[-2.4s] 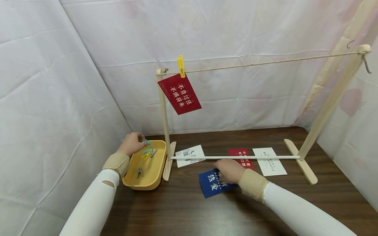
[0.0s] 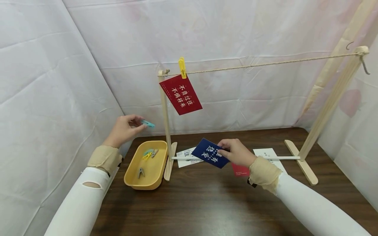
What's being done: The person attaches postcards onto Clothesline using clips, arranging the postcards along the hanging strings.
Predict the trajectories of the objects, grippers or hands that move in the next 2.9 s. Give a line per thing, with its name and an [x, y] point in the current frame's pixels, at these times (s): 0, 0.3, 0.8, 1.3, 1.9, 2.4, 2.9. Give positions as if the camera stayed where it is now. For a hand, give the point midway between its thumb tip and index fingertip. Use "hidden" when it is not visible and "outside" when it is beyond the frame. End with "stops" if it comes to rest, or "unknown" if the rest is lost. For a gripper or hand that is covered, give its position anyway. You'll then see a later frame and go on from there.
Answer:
dark blue postcard: [211, 153] [211, 150] [211, 143] [211, 135] [211, 127] [209, 122] hidden
light blue clothespin: [149, 124] [150, 121] [153, 116] [157, 112] [163, 108] [167, 103] hidden
left hand: [143, 124] [145, 122] [148, 117] [153, 112] [159, 107] [162, 103] unknown
right hand: [218, 153] [218, 150] [218, 144] [219, 136] [219, 130] [219, 124] unknown

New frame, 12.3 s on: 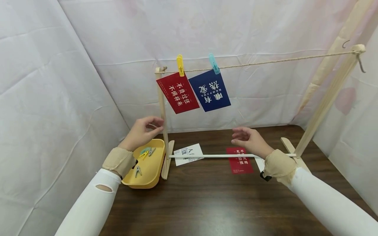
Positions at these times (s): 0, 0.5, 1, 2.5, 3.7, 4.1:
red postcard: [240, 161] [240, 161] [240, 161] [238, 159] [231, 169] [228, 173]
left hand: [162, 126] [157, 139] [151, 148] [143, 163] unknown
right hand: [232, 137] [232, 146] [230, 154] [233, 174] [233, 187] [233, 190]

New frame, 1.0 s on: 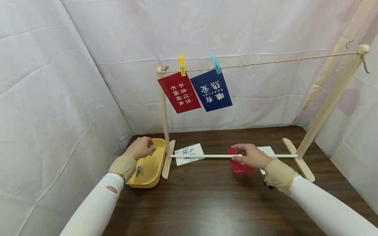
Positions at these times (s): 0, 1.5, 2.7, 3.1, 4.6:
red postcard: [241, 162] [239, 160] [232, 169] [229, 173] [228, 176]
gray clothespin: [139, 170] hidden hidden hidden [153, 161]
left hand: [152, 147] [144, 163] unknown
right hand: [231, 154] [234, 174] [233, 188] [234, 191] [230, 179]

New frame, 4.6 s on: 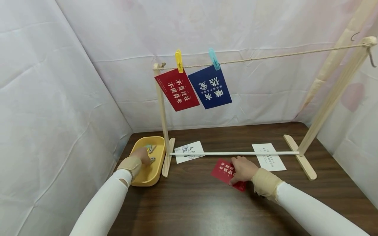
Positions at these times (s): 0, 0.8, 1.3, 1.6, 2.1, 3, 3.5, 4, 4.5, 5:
red postcard: [229, 174] [230, 173] [230, 172] [230, 171] [229, 167] [226, 154] [227, 147] [228, 142] [229, 135] [231, 128]
gray clothespin: [152, 160] [151, 153] [150, 146] [147, 141] [146, 137] [149, 133] [153, 129] [157, 124] [162, 119] [167, 114]
left hand: [144, 162] [147, 155] [146, 145] [144, 141] [143, 137] [145, 134] [149, 130] [154, 125] [158, 120] [164, 114]
right hand: [231, 177] [230, 172] [231, 168] [232, 166] [233, 165] [232, 154] [233, 148] [234, 143] [237, 137] [238, 130]

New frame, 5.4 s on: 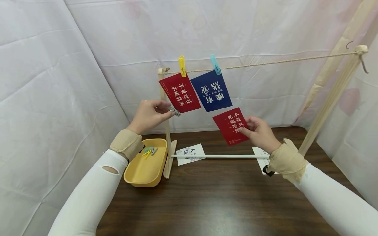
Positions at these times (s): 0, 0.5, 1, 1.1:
red postcard: [232, 126] [234, 121] [236, 117] hidden
gray clothespin: [174, 111] [183, 105] [192, 100] hidden
left hand: [171, 111] [180, 104] [190, 99] unknown
right hand: [239, 128] [241, 122] [243, 119] unknown

